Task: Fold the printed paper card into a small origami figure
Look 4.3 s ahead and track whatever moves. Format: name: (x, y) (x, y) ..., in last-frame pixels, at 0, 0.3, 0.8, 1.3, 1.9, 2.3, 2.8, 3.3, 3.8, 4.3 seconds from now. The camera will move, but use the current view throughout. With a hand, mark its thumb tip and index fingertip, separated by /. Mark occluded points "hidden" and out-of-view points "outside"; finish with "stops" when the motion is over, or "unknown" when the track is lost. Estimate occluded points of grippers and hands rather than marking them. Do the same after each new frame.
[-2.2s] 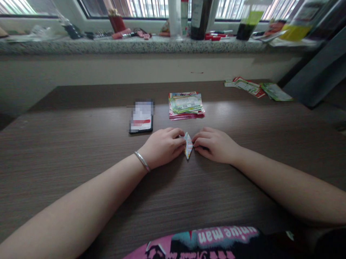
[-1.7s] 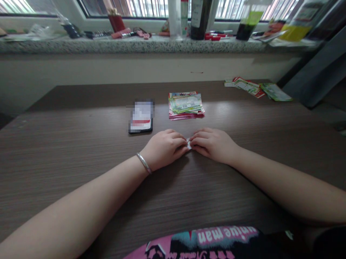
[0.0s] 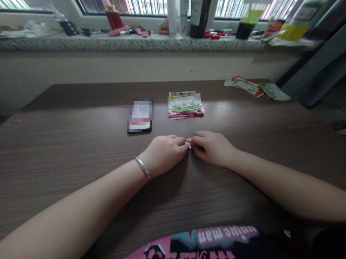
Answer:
left hand: (185, 152)/(184, 151) (186, 152)/(188, 149) (186, 153)/(190, 149) (191, 157)/(191, 148) (188, 152)/(191, 148) (187, 153)/(192, 147) (185, 152)/(191, 147) (185, 153)/(191, 148) (185, 152)/(189, 150) (183, 150)/(190, 146)
right hand: (195, 148)/(194, 149) (197, 145)/(198, 146) (198, 143)/(200, 145) (198, 142)/(200, 144) (198, 144)/(202, 145) (199, 144)/(198, 145) (200, 145)/(197, 147) (202, 146)/(201, 147) stops

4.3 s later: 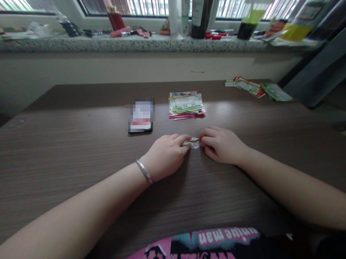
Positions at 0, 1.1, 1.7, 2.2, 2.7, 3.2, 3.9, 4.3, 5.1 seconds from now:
left hand: (184, 151)/(191, 147) (190, 149)/(188, 147) (188, 146)/(187, 144) (188, 145)/(187, 145) (188, 144)/(185, 142) (190, 148)/(189, 147) (186, 147)/(183, 149) (189, 146)/(184, 148) (187, 150)/(183, 151)
right hand: (206, 147)/(202, 147) (199, 148)/(198, 143) (199, 147)/(198, 146) (197, 145)/(197, 143) (193, 149)/(192, 146) (195, 148)/(192, 145) (194, 150)/(194, 149) (194, 149)/(196, 149) (195, 145)/(195, 146)

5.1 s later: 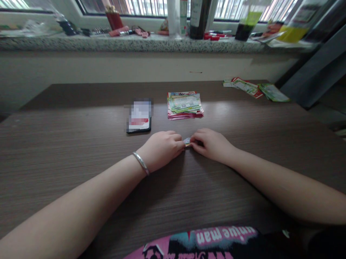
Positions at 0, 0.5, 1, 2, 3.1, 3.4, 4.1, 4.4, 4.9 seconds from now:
left hand: (184, 149)/(180, 150) (179, 151)/(184, 149) (181, 152)/(183, 150) (181, 151)/(188, 147) (183, 153)/(184, 151) (182, 152)/(183, 150) (180, 152)/(187, 147) (180, 154)/(190, 149) (180, 154)/(191, 148)
right hand: (193, 144)/(193, 146) (192, 143)/(195, 144) (192, 144)/(195, 144) (195, 147)/(194, 148) (197, 148)/(197, 149) (201, 149)/(198, 150) stops

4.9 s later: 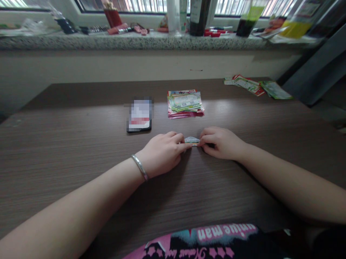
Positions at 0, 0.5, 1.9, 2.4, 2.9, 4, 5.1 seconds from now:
left hand: (181, 153)/(192, 147) (181, 151)/(188, 147) (189, 146)/(190, 143) (188, 144)/(186, 145) (188, 145)/(184, 146) (185, 152)/(189, 147) (183, 151)/(190, 146)
right hand: (204, 147)/(200, 148) (205, 146)/(199, 148) (194, 146)/(193, 142) (193, 147)/(195, 145) (194, 143)/(195, 145) (195, 141)/(199, 143) (198, 143)/(197, 144)

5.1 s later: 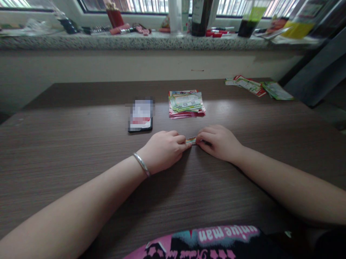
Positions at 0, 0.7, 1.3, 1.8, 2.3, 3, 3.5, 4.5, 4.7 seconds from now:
left hand: (184, 150)/(191, 146) (185, 151)/(189, 147) (185, 150)/(187, 149) (184, 151)/(186, 149) (179, 150)/(179, 152) (185, 146)/(183, 144) stops

